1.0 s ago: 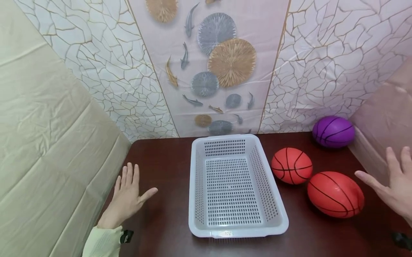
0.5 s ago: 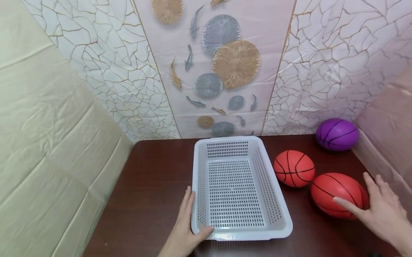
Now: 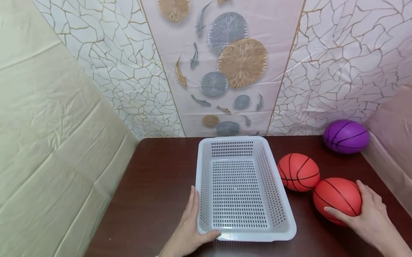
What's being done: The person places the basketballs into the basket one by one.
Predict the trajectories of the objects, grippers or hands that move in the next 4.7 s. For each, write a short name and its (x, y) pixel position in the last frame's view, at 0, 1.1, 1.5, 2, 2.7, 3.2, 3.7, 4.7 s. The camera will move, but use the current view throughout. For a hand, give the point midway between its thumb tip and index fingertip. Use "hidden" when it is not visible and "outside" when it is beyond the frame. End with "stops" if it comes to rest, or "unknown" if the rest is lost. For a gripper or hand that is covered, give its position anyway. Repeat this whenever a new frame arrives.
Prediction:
large red basketball: (339, 201) (346, 191) (329, 184) (292, 186) (268, 192) (258, 195) (255, 200) (227, 198)
right hand: (348, 192) (358, 184) (340, 180) (299, 182) (270, 189) (259, 192) (255, 193) (310, 161)

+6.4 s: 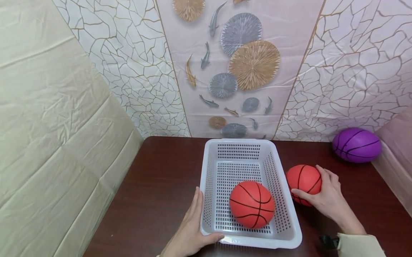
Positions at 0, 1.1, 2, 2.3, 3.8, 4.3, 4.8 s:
small red basketball: (306, 185) (311, 177) (303, 160) (299, 156) (263, 150) (233, 165) (233, 165)
right hand: (309, 176) (319, 170) (311, 154) (306, 150) (274, 147) (280, 147) (309, 141)

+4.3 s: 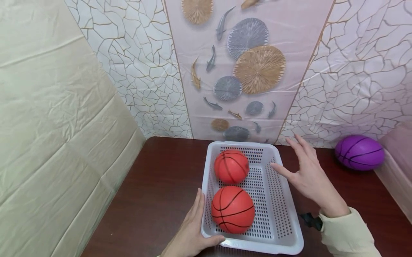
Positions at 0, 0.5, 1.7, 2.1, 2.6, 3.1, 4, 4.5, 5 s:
purple basketball: (360, 153) (360, 153) (360, 153) (358, 149) (357, 149) (357, 148) (349, 151) (348, 154) (351, 155)
right hand: (283, 151) (312, 147) (353, 148) (358, 149) (357, 150) (357, 147) (354, 147) (352, 151) (358, 152)

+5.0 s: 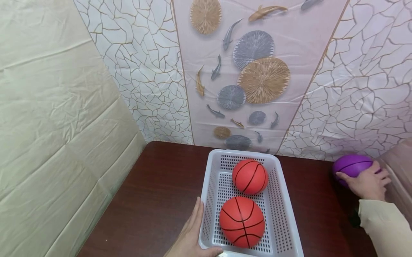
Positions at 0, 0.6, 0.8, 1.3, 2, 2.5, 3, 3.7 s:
purple basketball: (354, 171) (354, 167) (352, 161) (338, 148) (313, 143) (300, 145) (287, 149) (259, 156)
right hand: (360, 167) (361, 163) (359, 159) (346, 147) (321, 143) (308, 145) (295, 148) (268, 154)

